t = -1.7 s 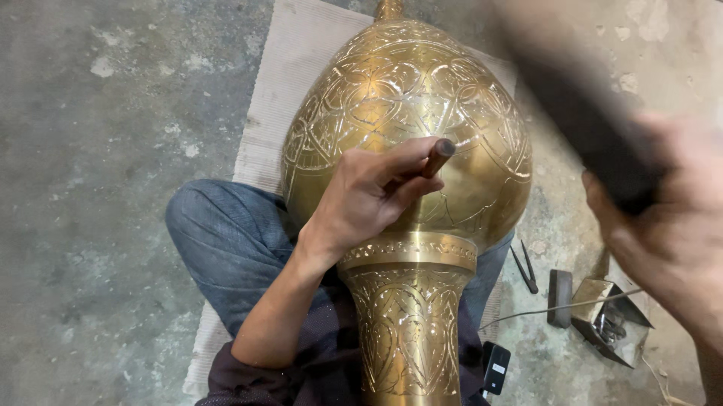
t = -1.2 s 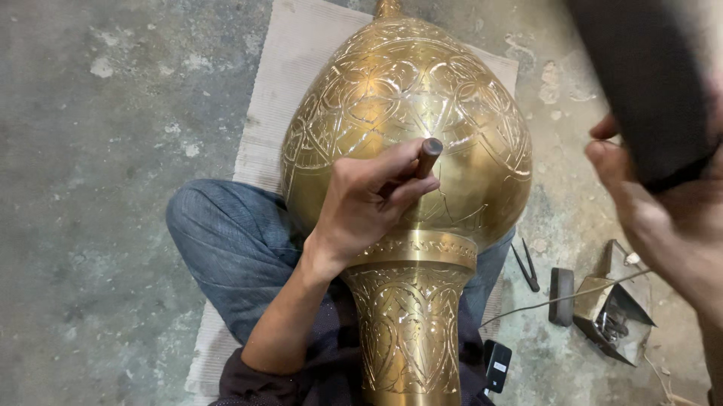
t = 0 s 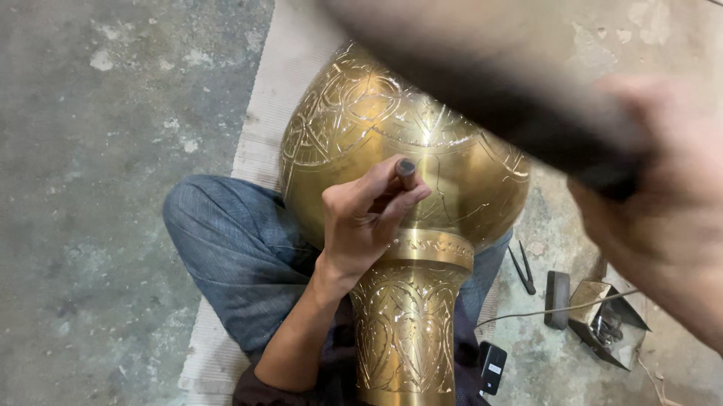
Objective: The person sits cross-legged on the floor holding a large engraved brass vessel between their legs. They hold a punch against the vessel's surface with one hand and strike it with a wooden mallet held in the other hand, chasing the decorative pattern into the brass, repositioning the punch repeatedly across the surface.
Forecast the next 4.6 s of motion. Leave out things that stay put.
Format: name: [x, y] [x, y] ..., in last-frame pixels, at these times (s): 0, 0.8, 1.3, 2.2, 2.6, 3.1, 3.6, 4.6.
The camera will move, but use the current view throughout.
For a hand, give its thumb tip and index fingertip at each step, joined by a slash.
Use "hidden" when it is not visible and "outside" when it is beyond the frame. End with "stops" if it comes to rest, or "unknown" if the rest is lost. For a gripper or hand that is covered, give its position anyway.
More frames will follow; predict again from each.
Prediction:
large engraved brass vessel: [406, 183] [406, 183] [406, 183] [406, 183] [406, 183] [406, 183] [406, 183] [430, 156]
rusty metal punch: [407, 177] [406, 188] hidden hidden hidden hidden [269, 147] hidden
flat dark wooden mallet: [497, 96] [455, 142] [464, 179] [441, 184] [444, 181] [462, 194] [563, 194] [471, 287]
left hand: [423, 187]/[414, 161] [421, 189]/[412, 185] [420, 205]/[411, 182] [410, 201]/[385, 177] [418, 216]/[404, 191] [418, 216]/[418, 208] [284, 134]/[280, 131] [343, 99]/[358, 99]
right hand: [580, 154]/[575, 100] [588, 158]/[561, 135] [597, 173]/[559, 147] [569, 166]/[546, 143] [567, 175]/[552, 141] [574, 181]/[559, 160] [511, 228]/[529, 220] [568, 146]/[534, 135]

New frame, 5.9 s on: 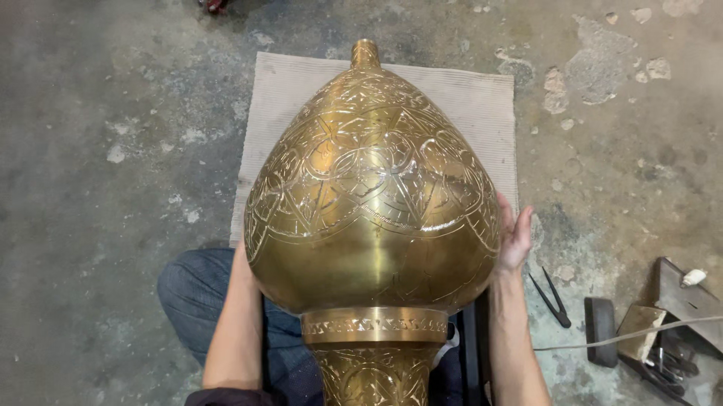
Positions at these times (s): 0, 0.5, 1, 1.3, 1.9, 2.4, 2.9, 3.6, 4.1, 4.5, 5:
rusty metal punch: hidden hidden hidden [211, 187] [292, 232] [334, 228] [343, 216] [341, 207] [339, 208] [344, 210] [354, 201]
flat dark wooden mallet: [476, 344] [476, 344] [476, 344] [476, 344] [476, 344] [475, 352] hidden hidden [494, 48] [448, 129] [481, 17]
left hand: [270, 157]/[304, 159] [292, 165]/[319, 165] [262, 139]/[287, 135] [218, 167]/[224, 161] [308, 235]/[293, 214] [360, 236]/[335, 206] [368, 215]/[349, 196] [365, 205]/[343, 191] [367, 207]/[342, 190] [365, 208]/[354, 207] [374, 206]/[358, 197]
right hand: [538, 183]/[491, 165] [522, 162]/[460, 155] [482, 180]/[436, 168] [502, 224]/[481, 208] outside/[478, 383] [453, 365]/[491, 325] [530, 356]/[556, 319] [690, 255]/outside [582, 120]/[583, 50] [543, 97]/[508, 60] [559, 101]/[519, 67]

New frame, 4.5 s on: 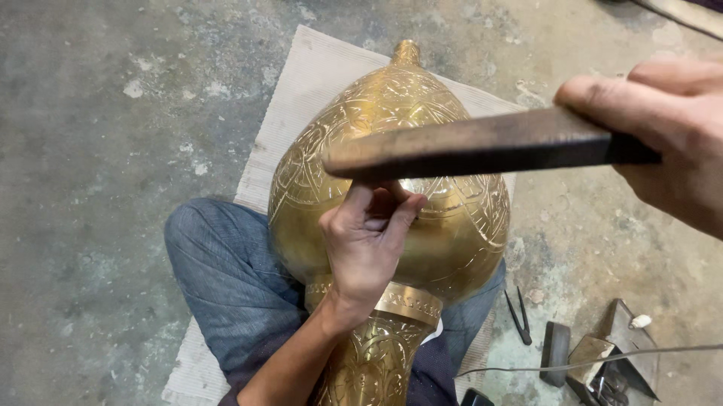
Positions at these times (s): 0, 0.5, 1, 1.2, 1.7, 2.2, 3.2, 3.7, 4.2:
rusty metal punch: [398, 191] [402, 186] [410, 184] [414, 184] [428, 183] [439, 190] [448, 197] [455, 205] [452, 210]
flat dark wooden mallet: [497, 143] [544, 60] [539, 90] [514, 145] [628, 79] [564, 118] [583, 141] [525, 185] [687, 154]
left hand: [417, 192]/[407, 190] [419, 194]/[407, 183] [428, 197]/[414, 179] [435, 196]/[418, 193] [438, 203]/[433, 173] [447, 208]/[445, 172] [456, 220]/[461, 188] [453, 232]/[456, 209] [446, 233]/[454, 213]
right hand: [584, 135]/[568, 100] [592, 141]/[568, 107] [605, 140]/[602, 112] [622, 170]/[603, 131] [607, 174]/[618, 140] [602, 198]/[600, 164] [615, 216]/[625, 186] [588, 240]/[598, 209] [596, 241]/[615, 211]

